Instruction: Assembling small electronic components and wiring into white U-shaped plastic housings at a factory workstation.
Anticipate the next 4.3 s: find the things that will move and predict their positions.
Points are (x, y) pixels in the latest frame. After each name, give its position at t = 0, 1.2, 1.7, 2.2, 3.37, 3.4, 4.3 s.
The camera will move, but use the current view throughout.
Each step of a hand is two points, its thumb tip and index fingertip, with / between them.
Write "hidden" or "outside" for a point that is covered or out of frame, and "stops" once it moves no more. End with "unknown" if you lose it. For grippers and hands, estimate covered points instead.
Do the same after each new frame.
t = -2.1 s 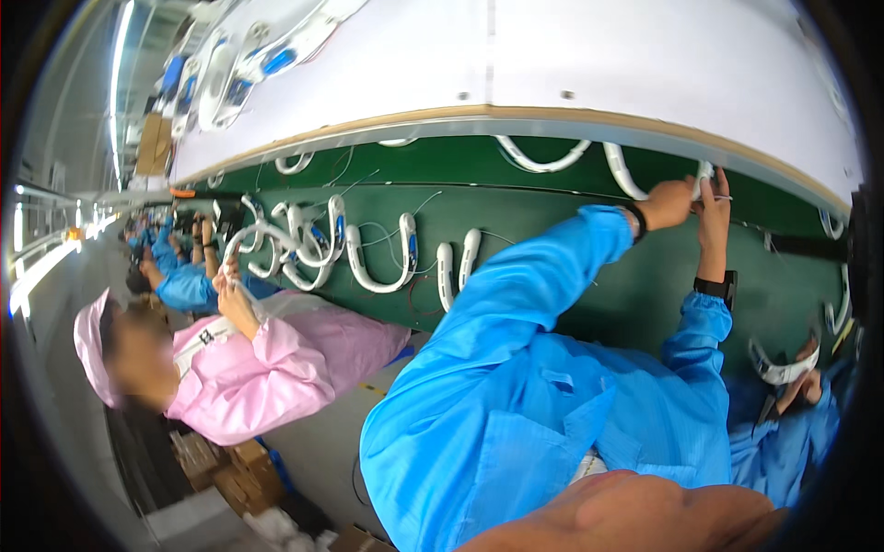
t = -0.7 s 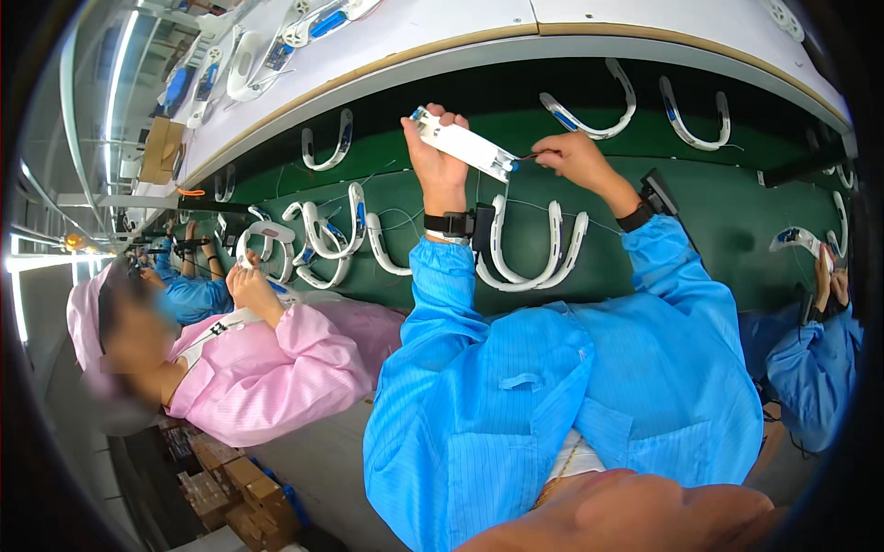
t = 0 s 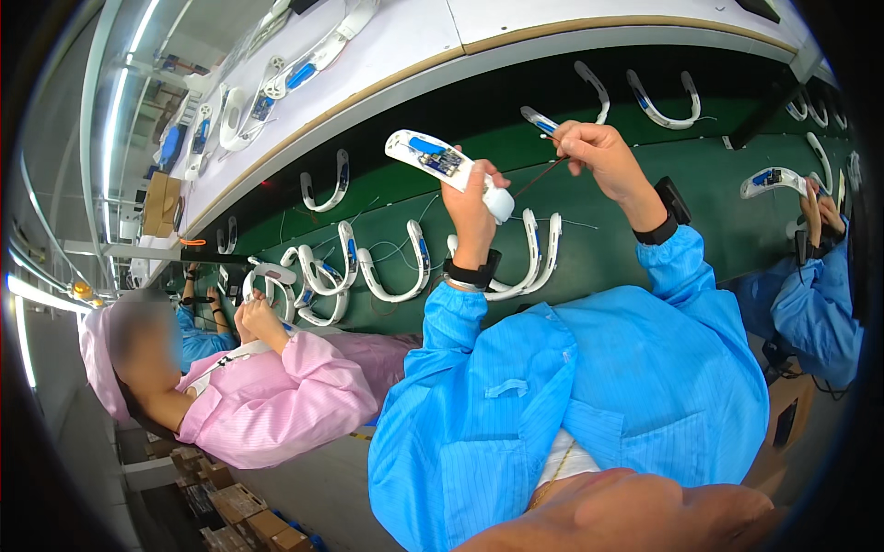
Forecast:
white U-shaped housing with wiring: (449, 166) (487, 195) (493, 188) (494, 186) (496, 181) (497, 181) (502, 190)
left hand: (480, 168)/(463, 150) (421, 171)/(452, 156) (433, 166)/(466, 154) (438, 169)/(471, 154) (457, 174)/(485, 146) (459, 174)/(487, 146) (445, 175)/(480, 158)
right hand: (564, 141)/(557, 151) (558, 217)/(551, 214) (546, 216)/(543, 211) (557, 201)/(554, 187) (555, 213)/(557, 206) stops

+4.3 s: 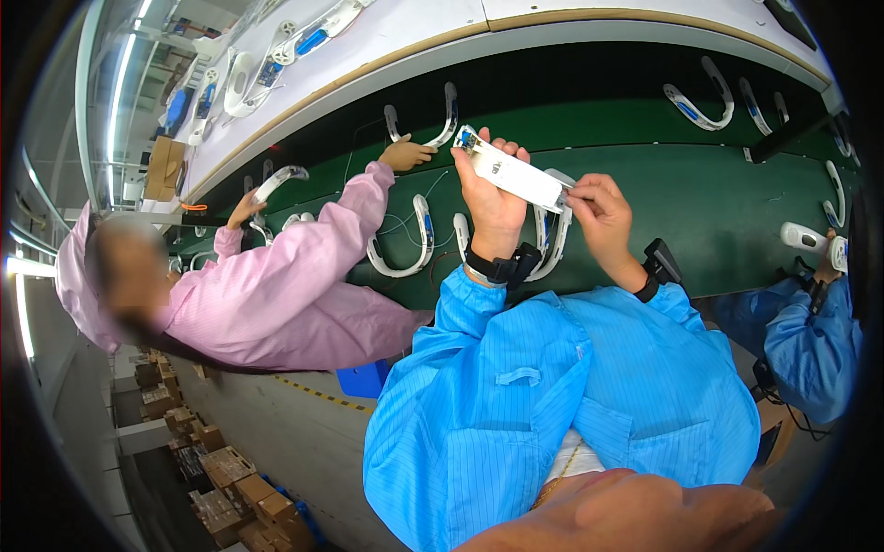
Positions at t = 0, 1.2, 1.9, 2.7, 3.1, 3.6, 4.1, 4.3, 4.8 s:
white U-shaped housing with wiring: (511, 174) (510, 153) (492, 149) (471, 138) (481, 137) (483, 139) (488, 141) stops
left hand: (452, 153)/(491, 138) (488, 141)/(519, 136) (452, 114)/(461, 107) (417, 117)/(423, 115) (439, 118)/(439, 119) (441, 117)/(446, 116) (449, 121)/(454, 120) (452, 123)/(457, 124) (446, 137)/(470, 127)
right hand: (573, 203)/(574, 197) (528, 149)/(540, 147) (564, 170)/(521, 184) (613, 150)/(603, 151) (522, 167)/(533, 170) (529, 184)/(526, 178) (536, 172)/(540, 174) (534, 176)/(533, 169) (533, 171)/(537, 156)

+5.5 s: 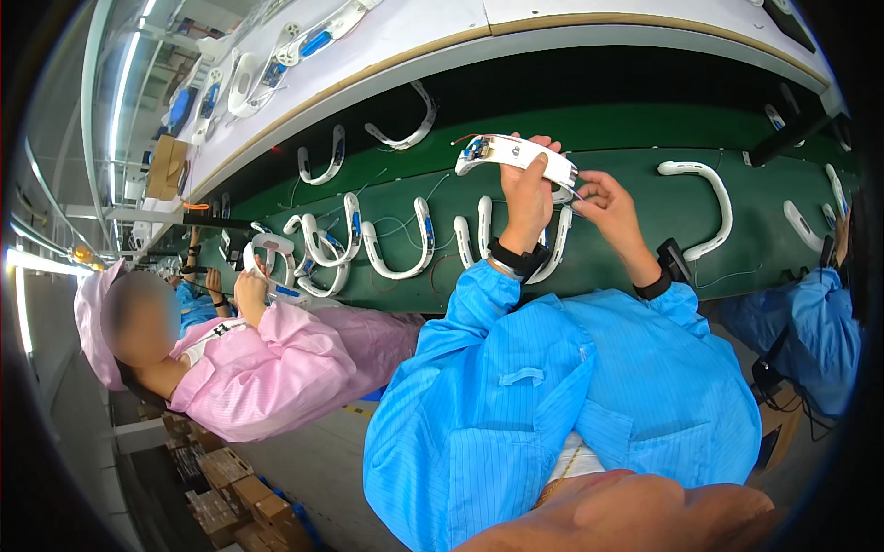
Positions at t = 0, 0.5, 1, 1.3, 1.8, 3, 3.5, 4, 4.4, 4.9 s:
white U-shaped housing with wiring: (525, 156) (531, 157) (537, 144) (551, 143) (533, 137) (482, 111) (503, 111) (523, 112) stops
white U-shaped housing with wiring: (409, 141) (409, 141) (409, 141) (409, 141) (409, 141) (409, 141) (418, 101) (428, 66) (482, 138) (502, 141)
white U-shaped housing with blue battery: (780, 121) (780, 121) (780, 121) (780, 121) (780, 121) (577, 92) (612, 101) (638, 108) stops
left hand: (543, 162)/(519, 138) (550, 162)/(533, 139) (586, 175)/(574, 153) (577, 156)/(576, 151) (503, 120)/(514, 125) (489, 119)/(478, 118) (412, 152)/(405, 144) (408, 115)/(423, 102) (416, 135)/(439, 124) (437, 129)/(453, 119)
right hand: (579, 204)/(581, 184) (587, 201)/(588, 189) (555, 166)/(550, 142) (531, 104)/(531, 80) (560, 177)/(564, 158) (600, 127)/(600, 106) (618, 128)/(622, 122) (512, 176)/(518, 118) (551, 190)/(548, 192) (595, 173)/(597, 186)

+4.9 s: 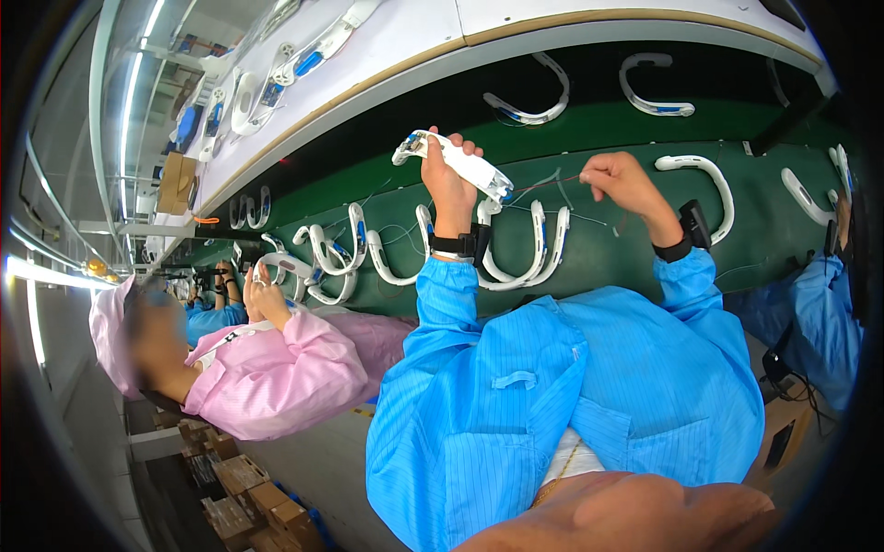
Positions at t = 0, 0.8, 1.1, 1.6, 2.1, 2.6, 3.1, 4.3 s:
white U-shaped housing with wiring: (463, 164) (557, 159) (556, 164) (544, 154) (535, 176) (528, 187) (537, 195) (547, 213)
left hand: (427, 142)/(443, 131) (589, 191)/(579, 151) (589, 199)/(578, 158) (583, 177)/(566, 144) (535, 151)/(523, 136) (484, 142)/(498, 143) (497, 153)/(510, 152) (503, 183)/(517, 180)
right hand: (586, 178)/(589, 190) (595, 146)/(611, 144) (594, 134)/(609, 138) (585, 184)/(598, 181) (607, 183)/(606, 182) (585, 217)/(586, 217) (597, 214)/(599, 220) (596, 242)/(598, 241)

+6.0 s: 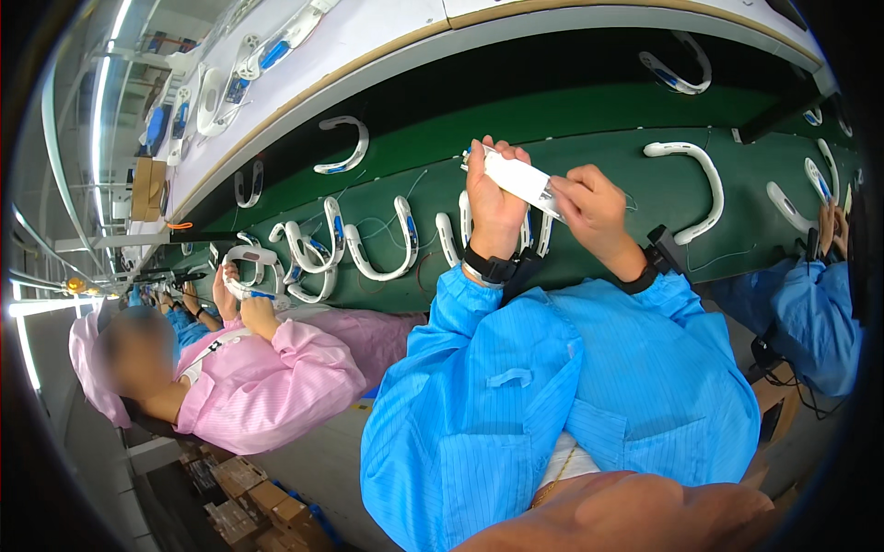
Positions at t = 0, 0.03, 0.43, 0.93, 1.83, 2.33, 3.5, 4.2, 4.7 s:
white U-shaped housing with wiring: (517, 178) (516, 178) (517, 178) (509, 172) (579, 150) (625, 205) (602, 153) (574, 161) (582, 167)
left hand: (472, 145)/(492, 146) (471, 145)/(490, 146) (469, 145)/(486, 146) (450, 149)/(481, 138) (543, 120)/(594, 127) (622, 155)/(630, 159) (509, 102)/(520, 105) (503, 122)/(518, 121) (532, 126)/(549, 134)
right hand: (562, 198)/(561, 189) (561, 197)/(561, 187) (560, 186)/(559, 176) (562, 190)/(560, 169) (577, 109)/(576, 98) (657, 136)/(638, 134) (735, 203)/(727, 197) (646, 226)/(644, 217) (623, 215)/(621, 208)

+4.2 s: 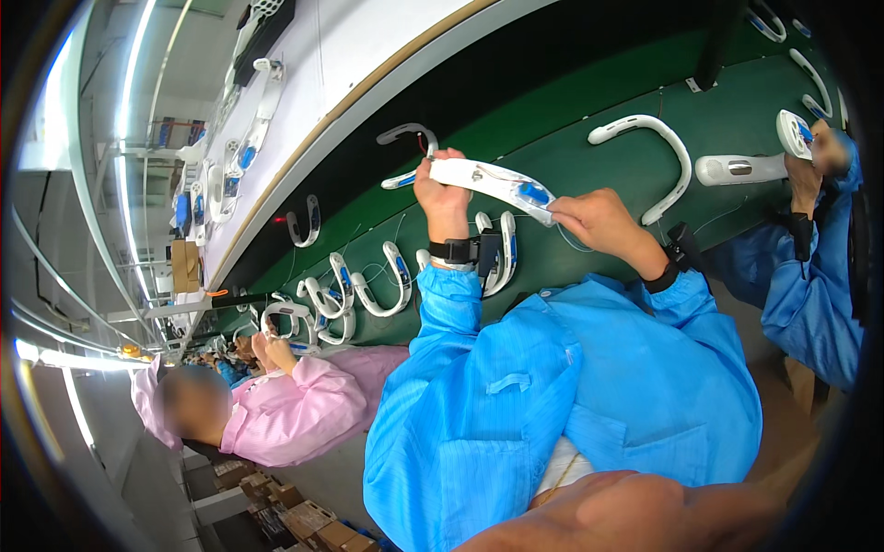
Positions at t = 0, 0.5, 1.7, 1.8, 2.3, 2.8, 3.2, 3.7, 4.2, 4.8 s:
white U-shaped housing with wiring: (481, 179) (487, 183) (473, 191) (474, 189) (478, 184) (475, 183) (463, 181) (456, 165) (458, 173) (412, 178)
left hand: (422, 161)/(433, 156) (440, 159)/(454, 162) (423, 179)/(451, 169) (427, 181)/(458, 168) (429, 182)/(460, 166) (421, 182)/(451, 162) (421, 194)/(450, 162) (504, 177)/(486, 154) (499, 192)/(500, 185) (449, 166)/(435, 159)
right hand: (559, 222)/(555, 213) (534, 218)/(531, 211) (528, 221)/(529, 214) (521, 218)/(522, 209) (528, 213)/(527, 205) (528, 215)/(528, 208) (533, 214)/(534, 211) (534, 201)/(531, 176) (459, 159)/(454, 145) (517, 243)/(527, 222)

